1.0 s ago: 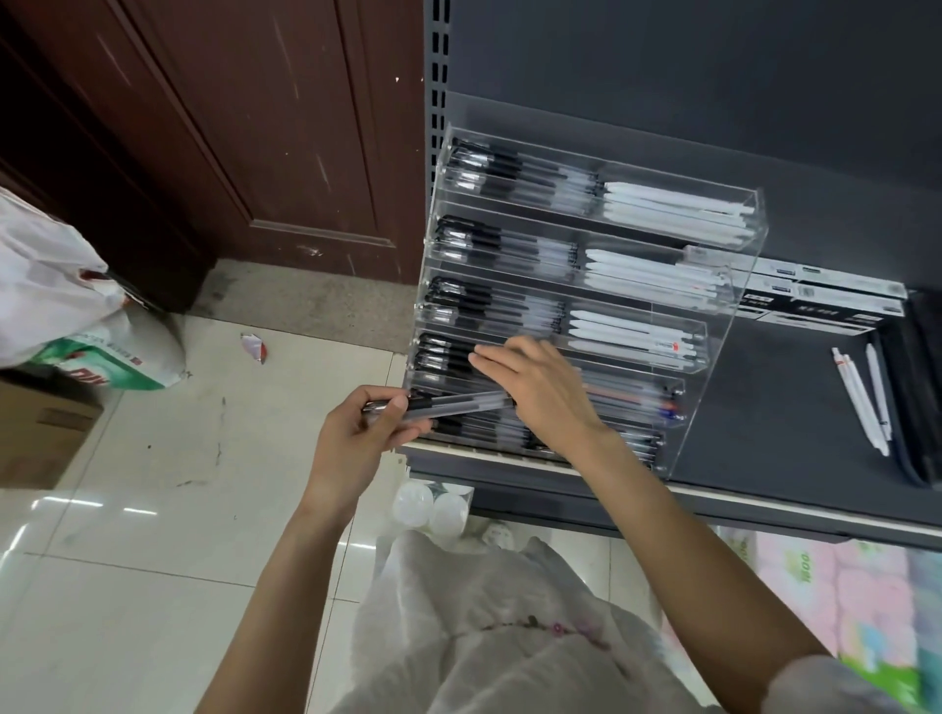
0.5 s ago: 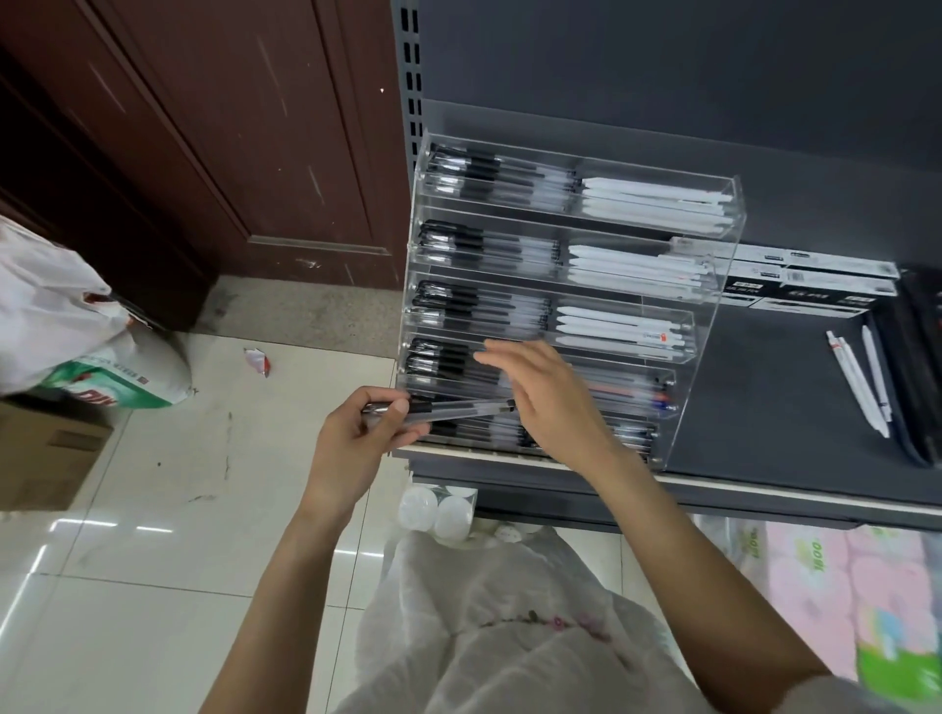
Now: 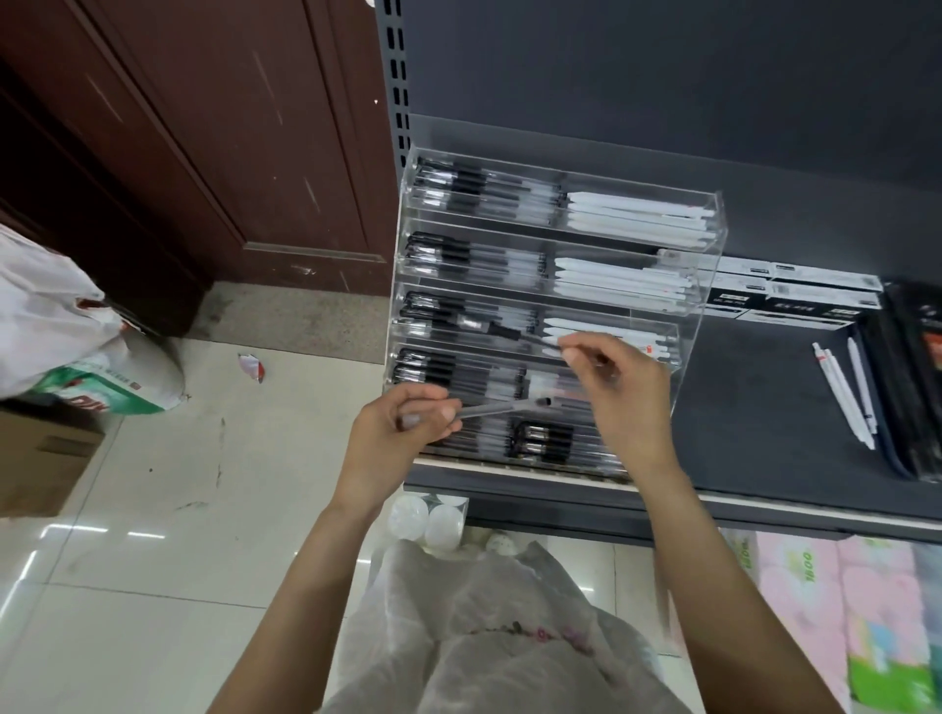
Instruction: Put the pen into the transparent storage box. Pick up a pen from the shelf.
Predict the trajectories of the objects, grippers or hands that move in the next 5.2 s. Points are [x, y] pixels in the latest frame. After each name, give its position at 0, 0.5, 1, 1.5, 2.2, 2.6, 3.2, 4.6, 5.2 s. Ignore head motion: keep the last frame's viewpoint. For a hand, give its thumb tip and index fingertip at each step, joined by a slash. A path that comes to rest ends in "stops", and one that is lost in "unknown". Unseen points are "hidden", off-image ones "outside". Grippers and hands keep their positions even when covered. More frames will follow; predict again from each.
clear gel pen with black cap: [508, 334] [467, 318] hidden hidden hidden hidden hidden hidden hidden
clear gel pen with red tip: [478, 411] [443, 392] [525, 395] [581, 399] [594, 399] [594, 399] [594, 399] hidden hidden
white pen with orange sticker: [839, 392] [839, 392] [839, 392] [839, 392] [839, 392] [839, 392] [793, 387] [761, 386] [559, 391]
white retractable pen: [851, 399] [851, 399] [851, 399] [851, 399] [851, 399] [851, 399] [798, 386] [688, 400] [567, 363]
white retractable pen: [862, 384] [862, 384] [862, 384] [862, 384] [862, 384] [862, 384] [799, 386] [702, 390] [597, 351]
left hand: [452, 413]/[447, 395] [416, 388]/[418, 376] [505, 383]/[507, 374] [529, 403]/[540, 391] [596, 402]/[602, 393] [786, 436]/[809, 409] [777, 415]/[794, 364] [713, 399]/[739, 399] [582, 369]/[609, 350]
right hand: [566, 353]/[557, 342] [504, 325]/[496, 318] [564, 405]/[557, 388] [624, 435]/[610, 411] [709, 429]/[688, 405] [841, 460]/[860, 428] [794, 433]/[820, 398] [805, 357]/[801, 347] [598, 415]/[601, 413]

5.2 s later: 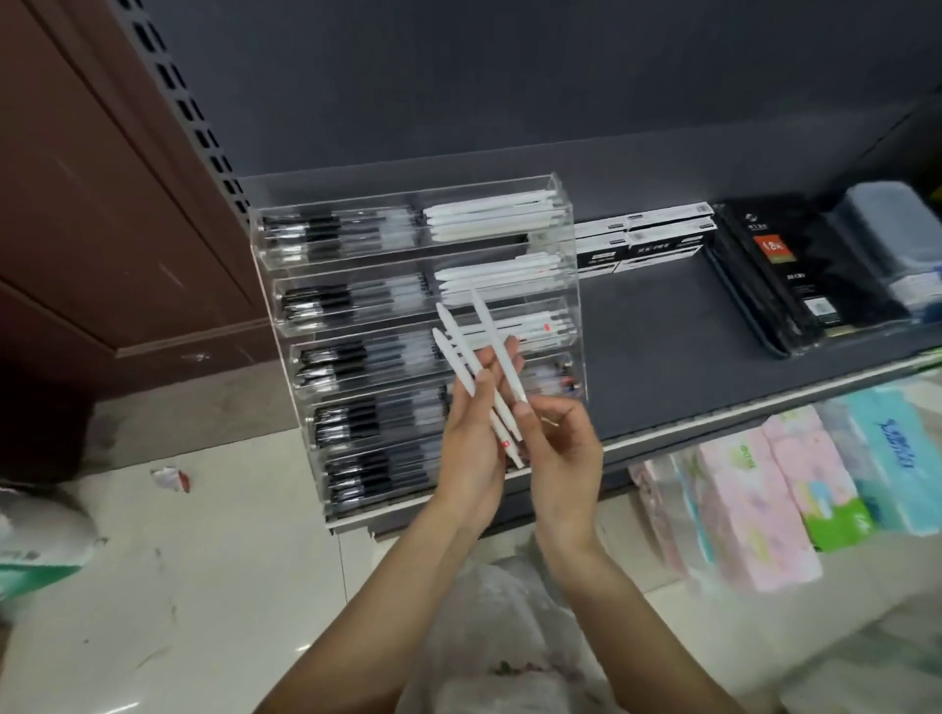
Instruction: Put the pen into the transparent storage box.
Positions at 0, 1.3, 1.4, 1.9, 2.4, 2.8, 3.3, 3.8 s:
white pen with orange sticker: [477, 397] [467, 368] [449, 371] [440, 376] [468, 378] [458, 391] [483, 379] [506, 342]
white retractable pen: [475, 368] [467, 356] [449, 359] [439, 363] [523, 311] [501, 326] hidden hidden
white retractable pen: [499, 347] [542, 276] [526, 298] [505, 317] hidden hidden hidden hidden
left hand: [490, 370]/[508, 343] [469, 347]/[453, 391] [453, 347]/[439, 391] [443, 355]/[432, 393] [473, 362]/[470, 351] [460, 375]/[463, 366] [494, 366]/[500, 360] [481, 384]/[475, 350]
right hand: [519, 406]/[520, 404] [589, 278]/[590, 274] [570, 290]/[572, 286] [549, 311]/[546, 304] [557, 314]/[555, 300] [532, 323]/[537, 323] [529, 373]/[527, 364] [567, 350]/[554, 352]

